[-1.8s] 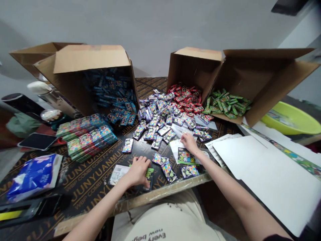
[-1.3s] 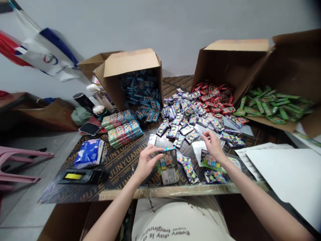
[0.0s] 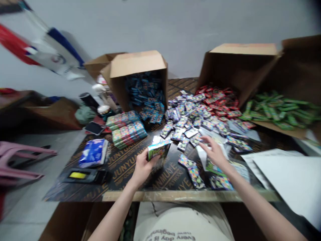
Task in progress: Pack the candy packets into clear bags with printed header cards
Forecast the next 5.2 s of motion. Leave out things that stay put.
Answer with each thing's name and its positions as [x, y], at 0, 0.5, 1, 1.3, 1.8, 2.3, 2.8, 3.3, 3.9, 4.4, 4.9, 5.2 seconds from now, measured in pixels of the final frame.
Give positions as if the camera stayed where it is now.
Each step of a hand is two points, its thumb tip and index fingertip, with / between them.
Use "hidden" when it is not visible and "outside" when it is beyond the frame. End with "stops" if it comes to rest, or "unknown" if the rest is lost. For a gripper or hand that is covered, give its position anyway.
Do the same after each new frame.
clear candy bag with printed card: [159, 154] [126, 132] stops
clear candy bag with printed card: [227, 169] [227, 168] [187, 152] [180, 171] [173, 175] [165, 179] [171, 169] [207, 161] [206, 162] [186, 161] [175, 162] [175, 152]
clear candy bag with printed card: hidden hidden hidden hidden hidden hidden hidden [211, 134] [235, 124] [230, 168] stops
left hand: [158, 157]/[158, 150] [141, 134]/[132, 124] [176, 149]/[186, 143] [174, 159]/[187, 162] [181, 174]/[185, 165] [164, 166]/[171, 160] [169, 158]/[177, 152] [205, 151]/[212, 157] [204, 151]/[212, 155] [181, 149]/[191, 150] [170, 151]/[171, 147] [172, 159]/[173, 155]
right hand: [200, 145]/[200, 141] [221, 159]/[226, 158] [198, 144]/[200, 145] [182, 156]/[189, 142] [183, 174]/[177, 156] [209, 143]/[218, 130] [224, 145]/[227, 139] [218, 134]/[220, 134] [256, 120]/[251, 122] [223, 152]/[220, 145] [178, 166]/[177, 162] [180, 165]/[178, 159]

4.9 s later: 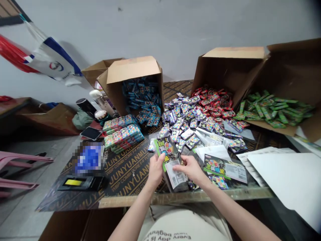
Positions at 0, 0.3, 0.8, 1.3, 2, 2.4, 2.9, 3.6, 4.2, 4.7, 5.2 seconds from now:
clear candy bag with printed card: [171, 164] [170, 154] [175, 168] [176, 173] [177, 176] [177, 176] [146, 168] [136, 171] [136, 171] [148, 175] [148, 174]
purple candy packet: [152, 145] [152, 145] [152, 145] [152, 145] [152, 145] [152, 145] [152, 145] [158, 164] [164, 171] [172, 161] [173, 163]
left hand: [165, 153]/[167, 150] [167, 161]/[168, 157] [172, 165]/[171, 158] [167, 157]/[171, 159] [174, 163]/[174, 164] [172, 171]/[177, 169] [128, 172]/[122, 166] [150, 163]/[152, 163] [158, 168]/[157, 166] [155, 176]/[155, 153] [161, 181]/[159, 158]
right hand: [173, 168]/[173, 164] [175, 167]/[174, 161] [175, 155]/[174, 154] [180, 155]/[179, 154] [182, 161]/[179, 160] [189, 170]/[183, 161] [166, 160]/[163, 151] [156, 176]/[157, 147] [166, 182]/[160, 159] [173, 169]/[169, 152] [174, 172]/[170, 155]

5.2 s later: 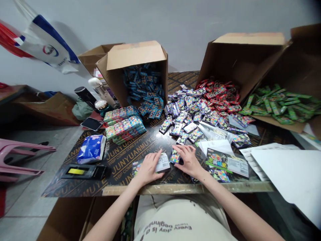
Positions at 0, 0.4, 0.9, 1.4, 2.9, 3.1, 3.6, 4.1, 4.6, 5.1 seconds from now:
clear candy bag with printed card: [151, 166] [149, 162] [154, 156] [154, 154] [144, 149] [143, 150] [142, 148] [143, 149] [146, 155] [146, 159]
blue candy packet: hidden hidden hidden [152, 115] [168, 149] hidden hidden hidden hidden hidden
left hand: [163, 172]/[162, 150] [161, 168]/[157, 144] [167, 164]/[164, 143] [167, 164]/[166, 144] [160, 155]/[177, 142] [158, 155]/[174, 143] [155, 155]/[166, 139] [150, 157]/[158, 139] [150, 162]/[156, 141] [149, 166]/[155, 145]
right hand: [177, 164]/[173, 148] [173, 166]/[174, 143] [164, 130]/[164, 121] [154, 120]/[153, 108] [162, 153]/[160, 147] [162, 153]/[160, 153] [162, 152]/[159, 149] [163, 153]/[159, 150] [166, 155]/[162, 153] [166, 160]/[163, 159]

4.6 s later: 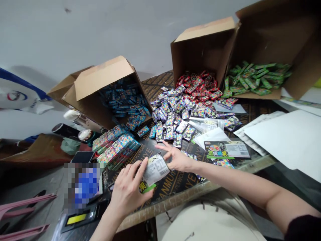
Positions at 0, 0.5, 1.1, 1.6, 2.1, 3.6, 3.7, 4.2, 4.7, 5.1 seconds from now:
clear candy bag with printed card: [140, 178] [141, 183] [143, 183] [146, 178] [155, 178] [159, 180] [159, 180] [155, 179] [158, 177] [156, 176]
blue candy packet: [153, 132] [153, 132] [153, 132] [153, 132] [149, 153] [182, 170] [181, 171] [179, 168] hidden hidden
left hand: [148, 183]/[147, 159] [148, 188]/[147, 165] [150, 188]/[151, 166] [154, 186]/[153, 163] [150, 163]/[147, 155] [170, 187]/[167, 162] [169, 188]/[167, 163] [167, 185]/[156, 160] [168, 183]/[159, 158] [173, 165]/[164, 155]
right hand: [163, 169]/[159, 167] [164, 174]/[161, 174] [164, 176]/[161, 174] [166, 137]/[167, 119] [147, 148]/[148, 152] [188, 181]/[176, 158] [188, 183]/[176, 160] [185, 180]/[178, 159] [183, 173]/[175, 158] [186, 149]/[184, 136]

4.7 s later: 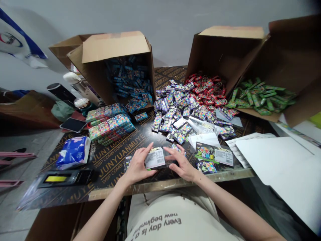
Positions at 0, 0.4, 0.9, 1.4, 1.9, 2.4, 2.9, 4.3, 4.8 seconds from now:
clear candy bag with printed card: [145, 160] [143, 160] [142, 160] [142, 157] [150, 152] [147, 155] [150, 155] [149, 154] [155, 154]
purple candy packet: [179, 137] [178, 136] [164, 160] [165, 154] hidden hidden hidden hidden hidden
red candy packet: hidden hidden hidden hidden hidden [212, 99] [196, 111] [173, 148] hidden
left hand: [153, 168]/[151, 143] [162, 154]/[156, 143] [164, 151]/[166, 159] [152, 166]/[150, 142] [156, 158]/[154, 138] [157, 158]/[156, 144] [163, 153]/[160, 140] [156, 161]/[153, 138] [156, 158]/[155, 145]
right hand: [170, 163]/[167, 148] [178, 144]/[180, 131] [170, 167]/[166, 145] [169, 162]/[164, 145] [170, 152]/[168, 136] [208, 103]/[216, 96] [202, 114]/[203, 106] [174, 154]/[176, 134] [248, 109]/[265, 104]

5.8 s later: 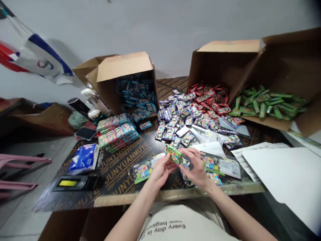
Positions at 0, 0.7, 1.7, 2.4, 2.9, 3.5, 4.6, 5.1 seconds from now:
clear candy bag with printed card: [149, 169] [149, 169] [150, 166] [162, 168] [167, 164] [168, 170] [173, 171] [172, 171]
green candy packet: [174, 155] [167, 168] [174, 161] [170, 148] [167, 147] hidden hidden hidden
left hand: [171, 154]/[174, 156] [169, 167]/[171, 163] [161, 176]/[159, 150] [168, 163]/[161, 148] [162, 159]/[161, 156] [160, 153]/[162, 151] [166, 160]/[169, 159] [163, 159]/[173, 155]
right hand: [182, 164]/[181, 151] [172, 176]/[164, 156] [175, 172]/[173, 152] [171, 149]/[170, 139] [177, 143]/[175, 135] [175, 149]/[174, 140] [205, 141]/[203, 140] [206, 145]/[204, 146]

